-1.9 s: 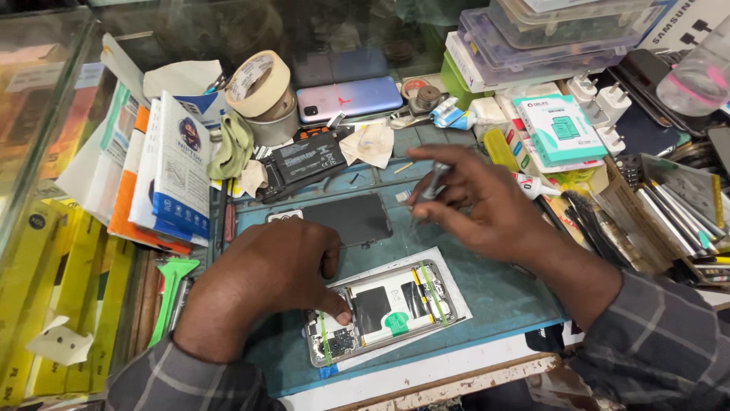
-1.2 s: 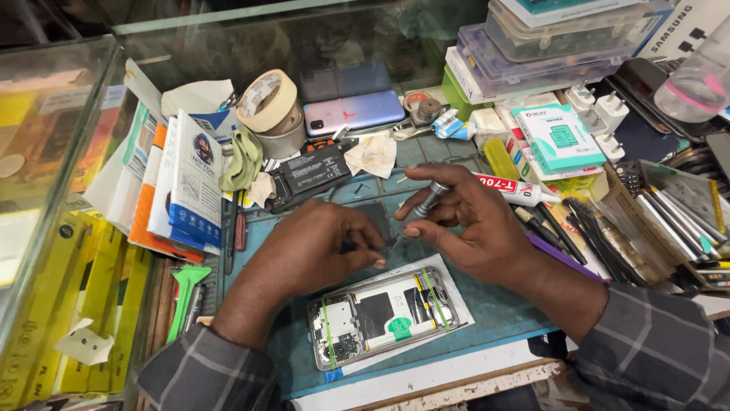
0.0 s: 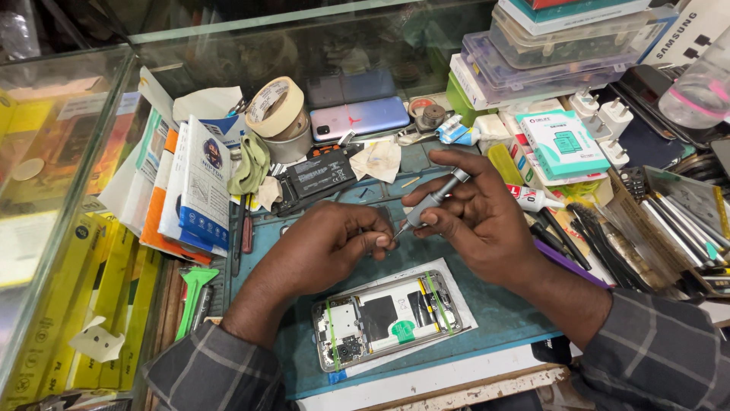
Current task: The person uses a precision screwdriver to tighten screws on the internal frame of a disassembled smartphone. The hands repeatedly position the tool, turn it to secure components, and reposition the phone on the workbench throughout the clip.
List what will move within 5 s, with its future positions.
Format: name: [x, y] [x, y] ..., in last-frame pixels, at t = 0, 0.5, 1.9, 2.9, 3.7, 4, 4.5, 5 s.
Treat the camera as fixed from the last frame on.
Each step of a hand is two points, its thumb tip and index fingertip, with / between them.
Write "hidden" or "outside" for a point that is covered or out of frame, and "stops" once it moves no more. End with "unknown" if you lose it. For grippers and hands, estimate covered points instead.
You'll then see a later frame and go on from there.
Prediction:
grey precision screwdriver: [433, 200] [430, 204] [371, 279] [369, 298] [343, 307] [355, 313] [356, 308] [361, 306]
disassembled smartphone with green rubber bands: [387, 320] [387, 320] [375, 315] stops
left hand: [384, 241]/[386, 246] [383, 244]/[381, 251] [334, 301]/[329, 283] [333, 307]/[323, 286] [331, 305]/[323, 280] [330, 299]/[329, 280] [334, 307]/[329, 283] [331, 306]/[326, 284]
right hand: [429, 215]/[433, 155] [425, 217]/[429, 159] [378, 295]/[358, 237] [371, 317]/[348, 268] [355, 335]/[325, 277] [367, 332]/[328, 287] [356, 330]/[325, 277] [357, 335]/[336, 277]

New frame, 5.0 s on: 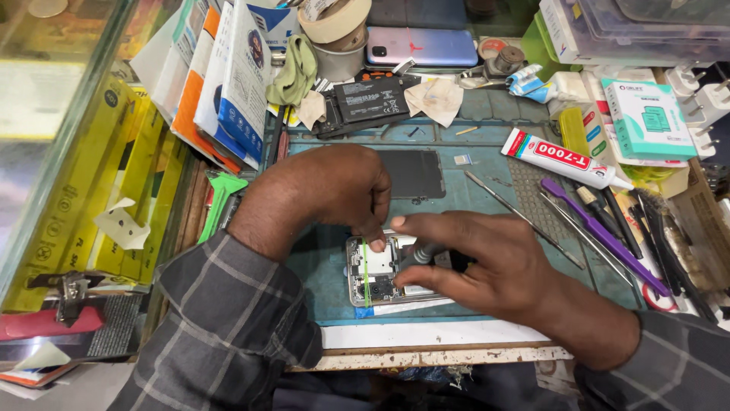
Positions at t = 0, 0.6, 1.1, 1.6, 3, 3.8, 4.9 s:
grey precision screwdriver: [419, 255] [418, 265] [437, 244] [496, 235] [500, 183] [498, 176] [528, 153]
disassembled smartphone with green rubber bands: [411, 268] [415, 271] [422, 269] [437, 267] [455, 265] stops
left hand: [370, 248]/[367, 224] [372, 243]/[371, 226] [373, 252]/[371, 228] [385, 252]/[382, 227] [403, 208]/[404, 200] [409, 195]/[399, 186] [437, 178]/[431, 191]
right hand: [405, 284]/[399, 218] [416, 289]/[393, 237] [439, 259]/[429, 200] [502, 317]/[458, 211] [493, 195]/[478, 169] [490, 187]/[474, 160] [530, 165]/[565, 119]

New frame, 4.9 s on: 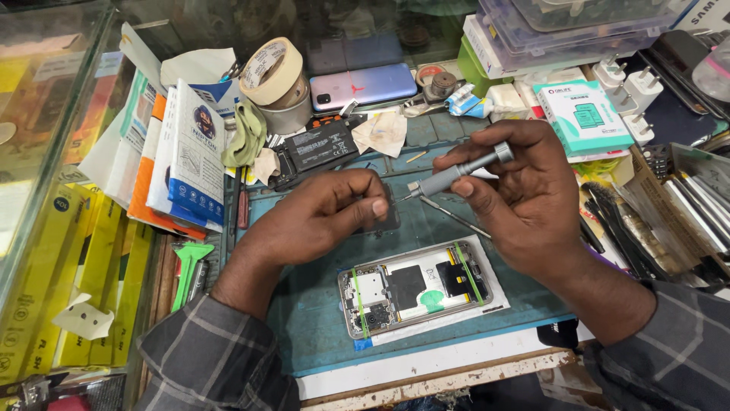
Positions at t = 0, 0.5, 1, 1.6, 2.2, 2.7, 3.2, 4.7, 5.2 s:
grey precision screwdriver: [456, 174] [461, 167] [456, 176] [453, 177] [451, 179] [450, 181] [388, 199] [349, 238] [355, 237]
left hand: [385, 208]/[385, 219] [375, 202]/[375, 203] [384, 212]/[382, 218] [385, 208]/[387, 220] [385, 208]/[387, 225] [386, 208]/[388, 224] [337, 264]/[333, 247] [331, 278]/[337, 259] [333, 277]/[336, 262]
right hand: [461, 183]/[480, 138] [464, 178]/[483, 130] [458, 189]/[475, 140] [455, 189]/[471, 143] [453, 192]/[466, 145] [453, 197]/[466, 147] [400, 212]/[384, 152] [342, 265]/[315, 210] [344, 265]/[318, 201]

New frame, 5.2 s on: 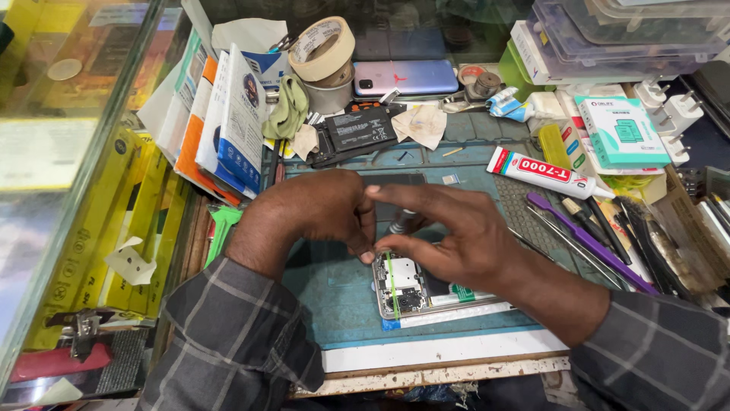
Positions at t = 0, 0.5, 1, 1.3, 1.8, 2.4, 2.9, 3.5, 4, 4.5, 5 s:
grey precision screwdriver: [401, 221] [399, 224] [398, 233] [396, 233] [472, 155] [464, 161] [466, 165] [484, 157] [478, 158] [474, 161] [473, 165]
left hand: [361, 263]/[364, 248] [360, 263]/[368, 249] [356, 261]/[358, 239] [356, 260]/[362, 245] [383, 222]/[389, 212] [391, 228]/[394, 223] [406, 163]/[393, 165] [400, 190]/[408, 194] [404, 192]/[411, 200] stops
right hand: [385, 248]/[370, 182] [388, 253]/[372, 193] [383, 256]/[373, 198] [380, 259]/[376, 206] [449, 169]/[473, 109] [442, 176]/[465, 112] [443, 180]/[466, 115] [457, 174]/[493, 109] [455, 175]/[488, 110] [452, 180]/[479, 115] [445, 186]/[470, 129]

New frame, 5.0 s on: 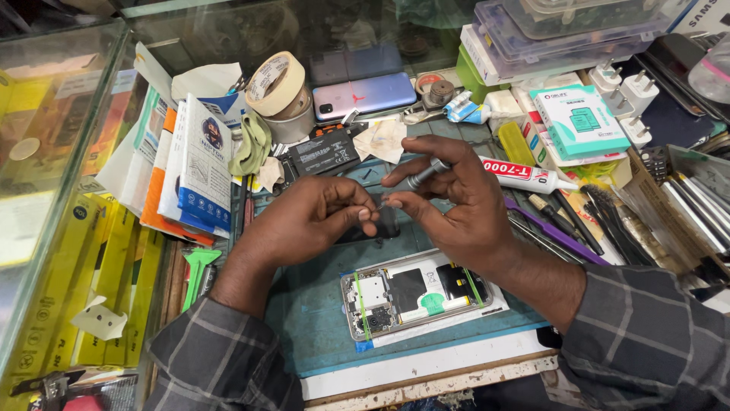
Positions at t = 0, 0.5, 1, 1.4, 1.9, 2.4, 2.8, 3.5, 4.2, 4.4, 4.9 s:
grey precision screwdriver: [419, 179] [408, 187] [361, 297] [353, 302] [354, 327] [351, 311] [342, 315] [352, 314] [356, 307] [388, 220] [400, 189]
left hand: [367, 214]/[375, 221] [367, 224]/[375, 223] [336, 295]/[340, 268] [335, 296]/[338, 269] [335, 294]/[338, 272] [334, 289]/[341, 269] [335, 288]/[341, 268] [335, 290]/[340, 269] [335, 289]/[340, 272] [337, 293]/[340, 270] [354, 251]/[361, 239]
right hand: [397, 202]/[408, 145] [394, 209]/[402, 148] [357, 329]/[332, 268] [348, 333]/[319, 279] [351, 358]/[312, 307] [348, 349]/[317, 293] [348, 340]/[317, 296] [360, 337]/[324, 288] [358, 341]/[326, 278] [372, 251]/[373, 183] [387, 204]/[393, 142]

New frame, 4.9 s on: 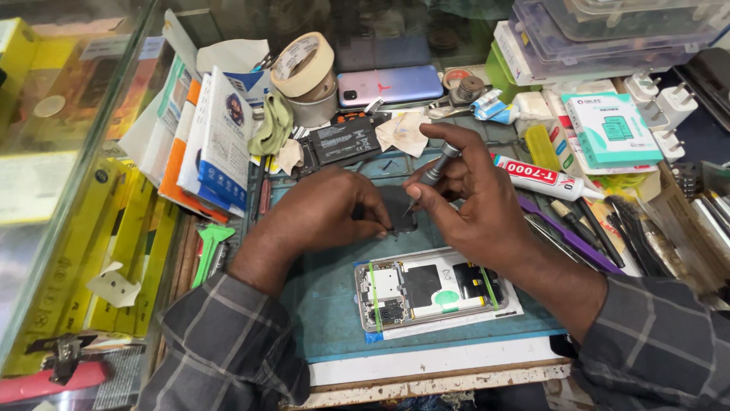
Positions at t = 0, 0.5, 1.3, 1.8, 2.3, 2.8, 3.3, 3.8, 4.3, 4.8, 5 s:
grey precision screwdriver: [431, 177] [434, 175] [436, 175] [442, 172] [443, 171] [442, 173] [435, 173] [429, 176] [390, 240] [373, 266] [373, 268]
left hand: [375, 236]/[384, 225] [384, 235]/[389, 230] [383, 191]/[374, 197] [383, 213]/[388, 211] [385, 207]/[391, 210] [385, 210]/[390, 214] [379, 204]/[383, 207] [384, 215]/[389, 213] [348, 253]/[349, 231] [348, 268]/[351, 239] [348, 268]/[349, 238]
right hand: [416, 191]/[429, 128] [414, 191]/[432, 125] [417, 192]/[433, 124] [424, 189]/[447, 119] [424, 191]/[448, 121] [424, 193]/[448, 123] [423, 193]/[443, 127] [417, 199]/[436, 129] [384, 266]/[385, 191] [371, 292]/[352, 227] [373, 297]/[354, 232]

